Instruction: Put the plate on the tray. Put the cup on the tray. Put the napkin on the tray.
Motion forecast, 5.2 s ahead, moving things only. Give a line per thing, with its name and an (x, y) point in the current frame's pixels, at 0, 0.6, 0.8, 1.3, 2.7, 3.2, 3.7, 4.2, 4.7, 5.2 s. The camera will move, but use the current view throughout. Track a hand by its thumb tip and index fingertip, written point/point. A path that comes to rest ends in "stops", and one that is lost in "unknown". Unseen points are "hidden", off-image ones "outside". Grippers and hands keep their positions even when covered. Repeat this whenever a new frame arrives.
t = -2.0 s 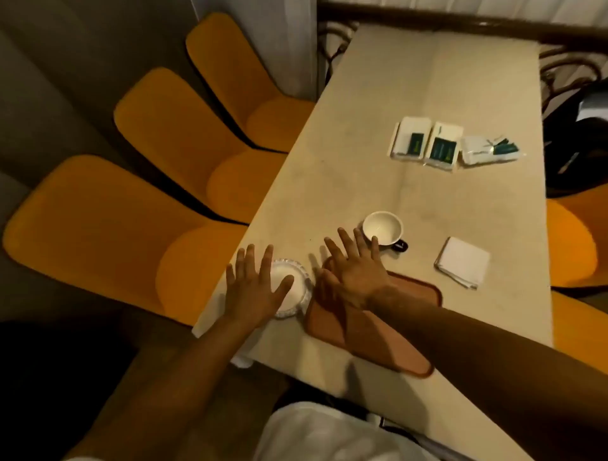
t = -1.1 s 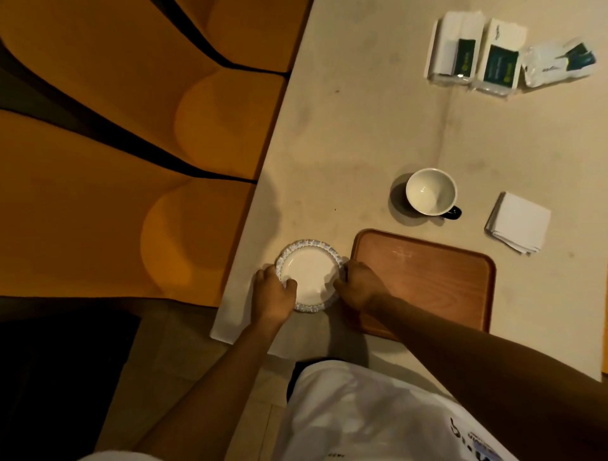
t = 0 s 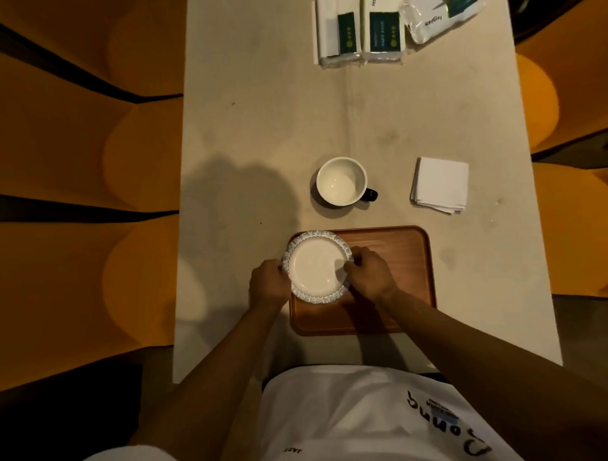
black cup with white interior: (341, 183) (341, 183) (341, 183) (341, 183) (412, 244) stops
folded white napkin: (442, 184) (442, 184) (442, 184) (442, 184) (442, 184) (442, 184) (442, 184) (444, 181) (450, 174) (428, 253)
left hand: (281, 273)/(287, 280) (280, 266)/(284, 271) (280, 266)/(284, 270) (308, 184)/(309, 176) (389, 256)/(383, 236) (388, 255)/(381, 235) (402, 189)/(405, 194) (431, 179)/(424, 186) (452, 171)/(447, 172) (401, 261)/(401, 245)
right hand: (346, 262)/(347, 258) (345, 257)/(347, 255) (344, 257)/(346, 255) (374, 190)/(380, 175) (442, 250)/(435, 224) (438, 248)/(431, 221) (478, 204)/(477, 198) (471, 192)/(474, 197) (469, 188)/(460, 191) (455, 265)/(447, 254)

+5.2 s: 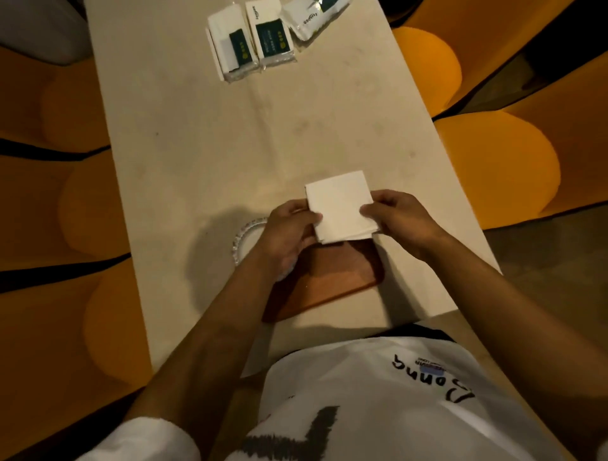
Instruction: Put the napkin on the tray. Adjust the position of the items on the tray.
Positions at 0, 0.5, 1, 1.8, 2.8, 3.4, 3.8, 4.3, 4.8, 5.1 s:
small white plate with patterned rim: (257, 245) (257, 245) (257, 245) (257, 245) (266, 251) (272, 271) (275, 282) (277, 287) stops
folded white napkin: (341, 207) (344, 264) (349, 261) stops
left hand: (321, 221)/(319, 208) (323, 279)/(321, 262) (327, 273)/(324, 261) (284, 273)/(289, 271) (240, 270)/(240, 258) (246, 291)/(246, 279) (248, 303)/(250, 289) (249, 308)/(250, 292) (250, 308)/(251, 294) (252, 286)/(254, 280)
right hand: (366, 211)/(358, 203) (369, 265)/(365, 262) (370, 258)/(369, 254) (326, 259)/(328, 265) (297, 243)/(291, 233) (303, 265)/(297, 252) (308, 274)/(301, 263) (310, 282)/(302, 267) (307, 286)/(302, 268) (320, 251)/(315, 246)

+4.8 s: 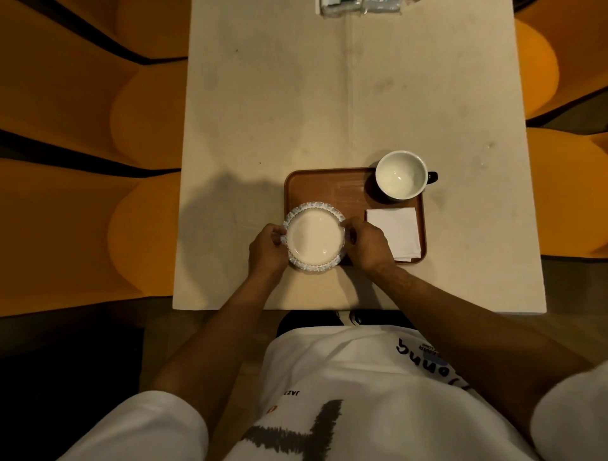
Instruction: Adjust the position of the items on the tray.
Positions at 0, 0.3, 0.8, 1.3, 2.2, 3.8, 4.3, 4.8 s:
black cup with white interior: (401, 176) (401, 176) (403, 175) (390, 177) (350, 178) stops
left hand: (280, 248)/(285, 235) (289, 228)/(293, 222) (380, 172)/(374, 159) (365, 183)/(370, 165) (333, 187)/(330, 169) (384, 252)/(388, 222) (388, 246)/(392, 218) (385, 244)/(391, 217)
right hand: (343, 244)/(343, 226) (371, 211)/(366, 206) (426, 187)/(422, 173) (417, 186)/(413, 167) (377, 186)/(367, 171) (400, 221)/(403, 207) unknown

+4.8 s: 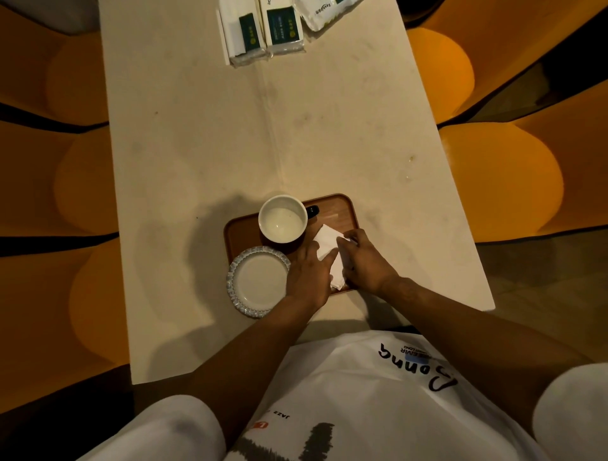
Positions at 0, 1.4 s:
left hand: (330, 274)/(331, 246) (292, 298)/(271, 273)
right hand: (350, 260)/(344, 238) (321, 296)/(331, 261)

